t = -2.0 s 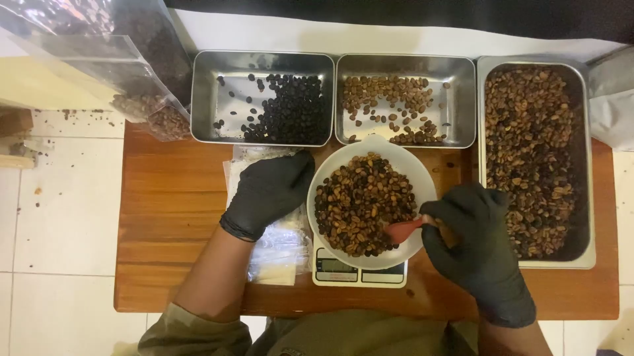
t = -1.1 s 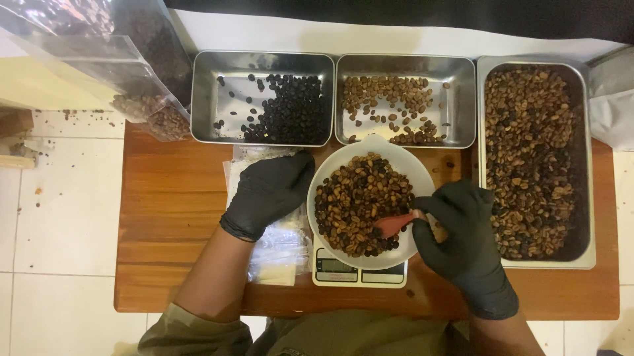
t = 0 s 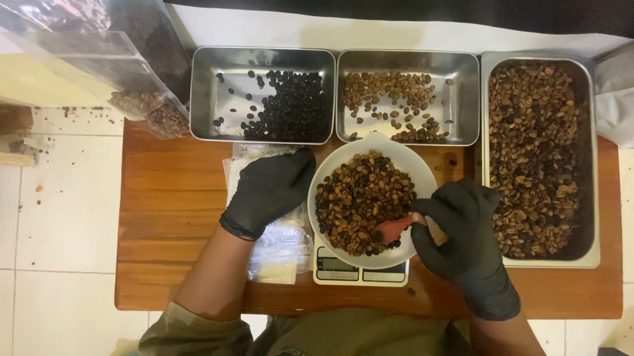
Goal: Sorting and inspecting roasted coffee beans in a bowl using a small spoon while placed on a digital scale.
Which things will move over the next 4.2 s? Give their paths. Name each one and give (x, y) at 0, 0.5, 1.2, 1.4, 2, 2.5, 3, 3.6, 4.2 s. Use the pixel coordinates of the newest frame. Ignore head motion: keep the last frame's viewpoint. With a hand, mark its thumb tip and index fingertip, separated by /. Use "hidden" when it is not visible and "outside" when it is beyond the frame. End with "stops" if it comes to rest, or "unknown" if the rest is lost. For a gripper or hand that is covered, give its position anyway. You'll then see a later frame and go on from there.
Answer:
small red spoon with wooden handle: (400, 225) (398, 227) (398, 232) (400, 234) (396, 239) (385, 239) (378, 234) (400, 194) (323, 88)
left hand: (319, 167)/(312, 164) (316, 168)/(311, 161) (317, 167)/(311, 163) (314, 168)/(306, 176) (314, 170)/(304, 179) (314, 169)/(304, 177) (315, 167)/(312, 162) (316, 166)/(311, 161) (312, 169)/(300, 179)
right hand: (418, 211)/(416, 212) (418, 209)/(415, 213) (417, 216)/(412, 214) (418, 228)/(414, 222) (414, 229)/(410, 228) (406, 229)/(403, 232) (398, 224)/(394, 215) (423, 174)/(414, 176) (363, 107)/(341, 93)

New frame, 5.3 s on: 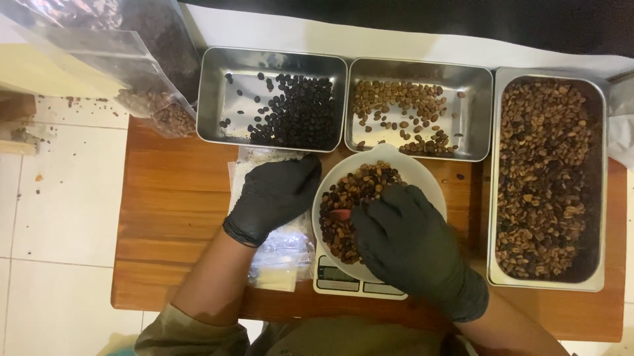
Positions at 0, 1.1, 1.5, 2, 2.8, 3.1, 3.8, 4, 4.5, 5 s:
small red spoon with wooden handle: (343, 215) (336, 210) (341, 212) (346, 206) (334, 213) (337, 223) (341, 231) (339, 233) (349, 234) (357, 220)
left hand: (321, 177)/(312, 180) (323, 187)/(311, 187) stops
right hand: (355, 230)/(358, 211) (350, 219)/(356, 222) (348, 222)/(352, 226) (361, 203)/(362, 195) (354, 198)/(345, 195) (353, 208)/(339, 206) (362, 219)/(350, 216) (360, 215)/(352, 220) (369, 224)/(358, 217) (375, 211)/(371, 205)

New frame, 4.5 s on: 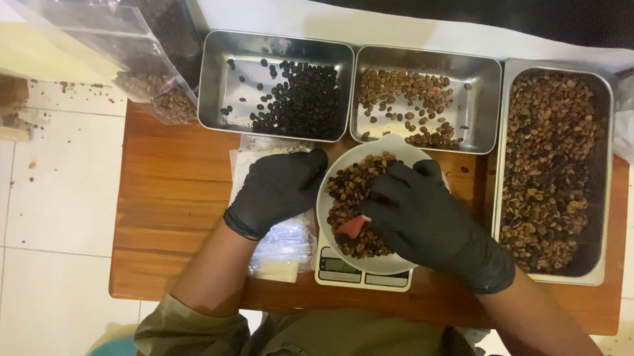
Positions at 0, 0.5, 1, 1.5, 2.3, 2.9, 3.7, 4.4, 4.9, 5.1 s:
small red spoon with wooden handle: (354, 225) (363, 211) (374, 94) (396, 148) (353, 168) (351, 184) (379, 178) (383, 195) (386, 203) (380, 205)
left hand: (328, 176)/(322, 170) (326, 178)/(319, 172) (326, 179)/(314, 180) (328, 177)/(318, 177) stops
right hand: (374, 216)/(363, 208) (382, 202)/(378, 196) (406, 99)/(398, 102) (433, 155)/(417, 143) (387, 155)/(374, 153) (379, 176)/(363, 166) (406, 165)/(391, 165) (406, 179)/(393, 178) (406, 190)/(397, 185) (409, 191)/(393, 188)

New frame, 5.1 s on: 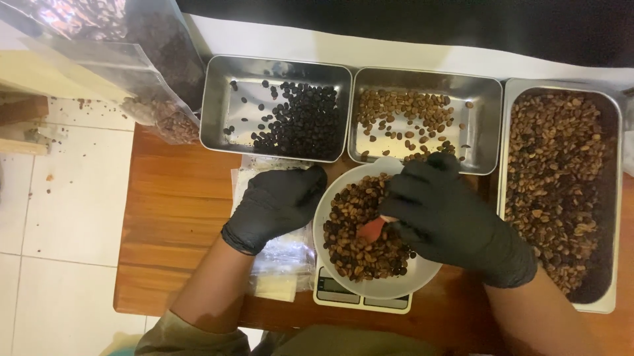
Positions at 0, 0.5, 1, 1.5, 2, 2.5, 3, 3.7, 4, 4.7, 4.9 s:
small red spoon with wooden handle: (375, 227) (370, 236) (370, 238) (370, 233) (372, 232) (377, 229) (382, 222) (370, 233) (373, 229) (363, 234) (358, 235)
right hand: (406, 214)/(389, 212) (386, 227)/(373, 219) (385, 224)/(372, 221) (393, 228)/(372, 216) (394, 224)/(377, 213) (400, 221)/(389, 210) (403, 212)/(393, 206) (395, 223)/(377, 216) (394, 220)/(385, 213) (385, 226)/(375, 221) (382, 224)/(370, 221)

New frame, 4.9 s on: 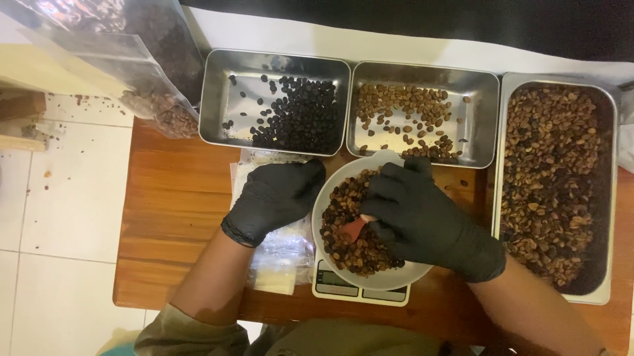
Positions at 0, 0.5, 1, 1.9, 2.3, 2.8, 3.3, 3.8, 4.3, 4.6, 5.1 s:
small red spoon with wooden handle: (356, 227) (353, 231) (357, 227) (352, 235) (349, 238) (379, 210) (471, 97) (410, 175) (407, 181) (403, 185) (397, 193)
right hand: (380, 216)/(367, 213) (372, 219)/(364, 216) (375, 219)/(373, 213) (369, 220)/(365, 220) (367, 223)/(362, 222) (397, 195)/(392, 196) (495, 111)/(490, 102) (438, 173)/(431, 159) (428, 179)/(421, 168) (427, 182)/(415, 168) (416, 187)/(401, 178)

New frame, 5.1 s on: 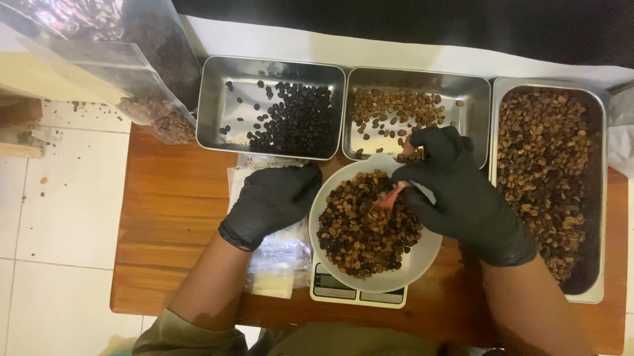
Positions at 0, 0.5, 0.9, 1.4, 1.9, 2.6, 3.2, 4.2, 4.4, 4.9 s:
small red spoon with wooden handle: (392, 196) (401, 196) (449, 146) (467, 104) (393, 184) (394, 193) (383, 205) (399, 193) (401, 190) (390, 196)
right hand: (411, 190)/(396, 181) (414, 185)/(404, 179) (475, 138)/(466, 146) (512, 119)/(504, 106) (424, 173)/(412, 164) (408, 187)/(406, 180) (400, 198)/(387, 189) (425, 176)/(412, 170) (423, 171)/(416, 169) (412, 187)/(402, 183)

